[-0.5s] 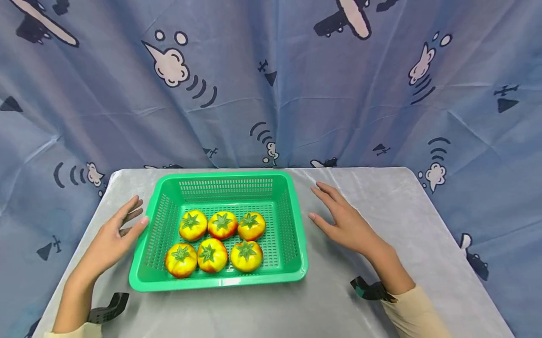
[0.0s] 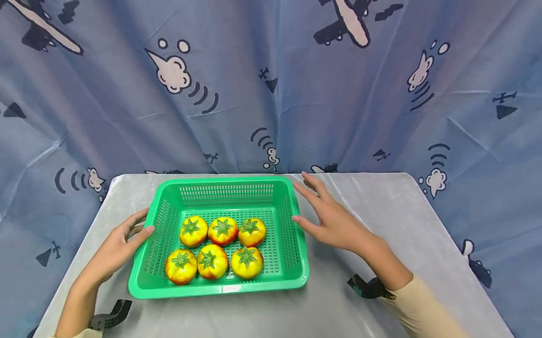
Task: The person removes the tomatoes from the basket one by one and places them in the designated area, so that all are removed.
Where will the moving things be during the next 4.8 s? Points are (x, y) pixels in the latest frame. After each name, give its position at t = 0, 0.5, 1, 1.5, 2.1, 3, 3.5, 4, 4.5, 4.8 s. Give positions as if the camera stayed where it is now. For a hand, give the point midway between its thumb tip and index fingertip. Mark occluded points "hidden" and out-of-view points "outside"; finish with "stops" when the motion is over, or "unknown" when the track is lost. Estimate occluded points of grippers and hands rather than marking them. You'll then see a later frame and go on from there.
right hand: (303, 199) (282, 203) (262, 207) (252, 222) (253, 236) (257, 237) (257, 236) (257, 236) (259, 235) (263, 229)

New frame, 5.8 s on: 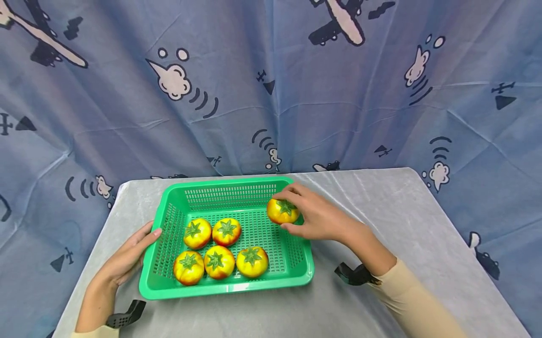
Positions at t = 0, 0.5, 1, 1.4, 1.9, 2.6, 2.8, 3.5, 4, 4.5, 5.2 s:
yellow-red tomato: (283, 210) (298, 205) (315, 202) (321, 206) stops
right hand: (286, 212) (302, 206) (318, 203) (325, 205) (324, 209) (327, 208) (329, 208) (327, 208) (330, 203) (322, 202) (301, 205)

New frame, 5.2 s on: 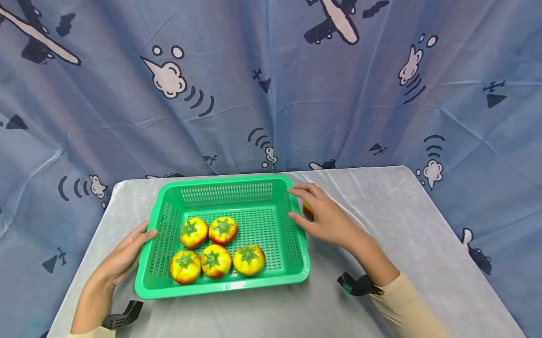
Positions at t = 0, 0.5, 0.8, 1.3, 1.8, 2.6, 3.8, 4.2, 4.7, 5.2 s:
yellow-red tomato: (223, 230) (223, 230) (223, 230) (223, 230) (223, 230) (221, 232) (232, 225) (247, 216) (272, 208) (297, 201)
right hand: (297, 203) (274, 201) (257, 201) (238, 212) (230, 224) (228, 232) (239, 226) (252, 217) (278, 208) (302, 201)

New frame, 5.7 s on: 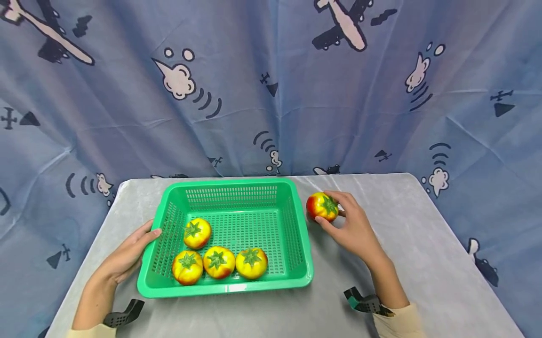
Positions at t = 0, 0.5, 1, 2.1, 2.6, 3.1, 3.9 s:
yellow-red tomato: (322, 207) (334, 204) (350, 204) (346, 211) stops
right hand: (329, 205) (341, 202) (358, 201) (354, 208) (356, 205) (348, 204) (289, 204)

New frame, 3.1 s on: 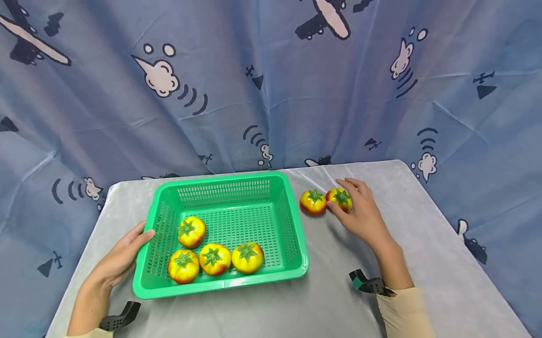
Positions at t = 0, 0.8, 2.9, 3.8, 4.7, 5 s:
right hand: (340, 194) (281, 198) (203, 219) (192, 232) stops

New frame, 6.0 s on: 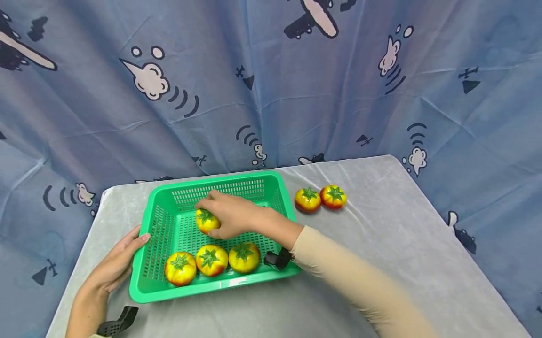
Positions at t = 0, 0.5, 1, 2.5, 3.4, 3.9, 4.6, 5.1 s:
yellow-red tomato: (209, 220) (226, 211) (258, 202) (332, 189) (351, 187) (357, 189) (358, 198) (357, 198)
right hand: (212, 220) (229, 212) (262, 204) (338, 189) (356, 185) (362, 188) (362, 196) (361, 196)

